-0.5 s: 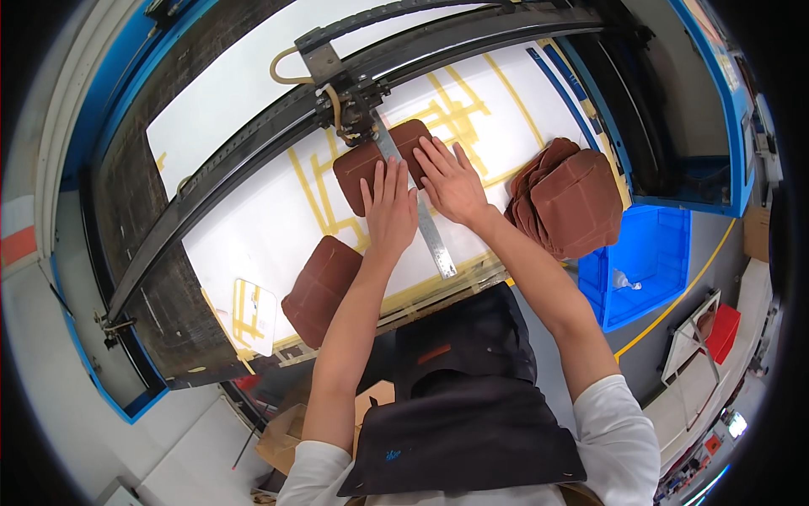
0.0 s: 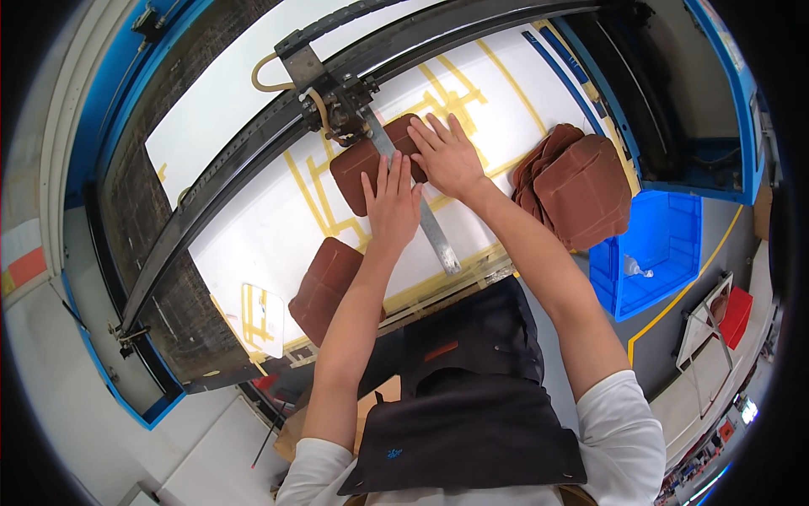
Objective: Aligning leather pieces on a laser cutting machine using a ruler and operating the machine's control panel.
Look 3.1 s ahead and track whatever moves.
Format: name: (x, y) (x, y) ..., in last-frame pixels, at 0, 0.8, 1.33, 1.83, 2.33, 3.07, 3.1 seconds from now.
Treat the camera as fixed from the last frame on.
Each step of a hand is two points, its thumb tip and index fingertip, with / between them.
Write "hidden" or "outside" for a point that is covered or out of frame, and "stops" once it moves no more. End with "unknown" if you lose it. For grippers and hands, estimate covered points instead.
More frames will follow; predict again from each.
steel ruler: (412, 194) (412, 194) (412, 194) (411, 186) (408, 182) (466, 153) (472, 157)
left hand: (419, 186)/(404, 158) (419, 220)/(390, 193) (417, 234)/(403, 208) (423, 233)/(413, 207) (424, 235)/(416, 208) (441, 253)/(430, 224) (436, 260)/(425, 230)
right hand: (416, 155)/(412, 127) (433, 169)/(426, 144) (442, 230)/(442, 210) (432, 233)/(446, 214) (433, 228)/(444, 216) (494, 224)/(494, 211) (488, 228)/(487, 213)

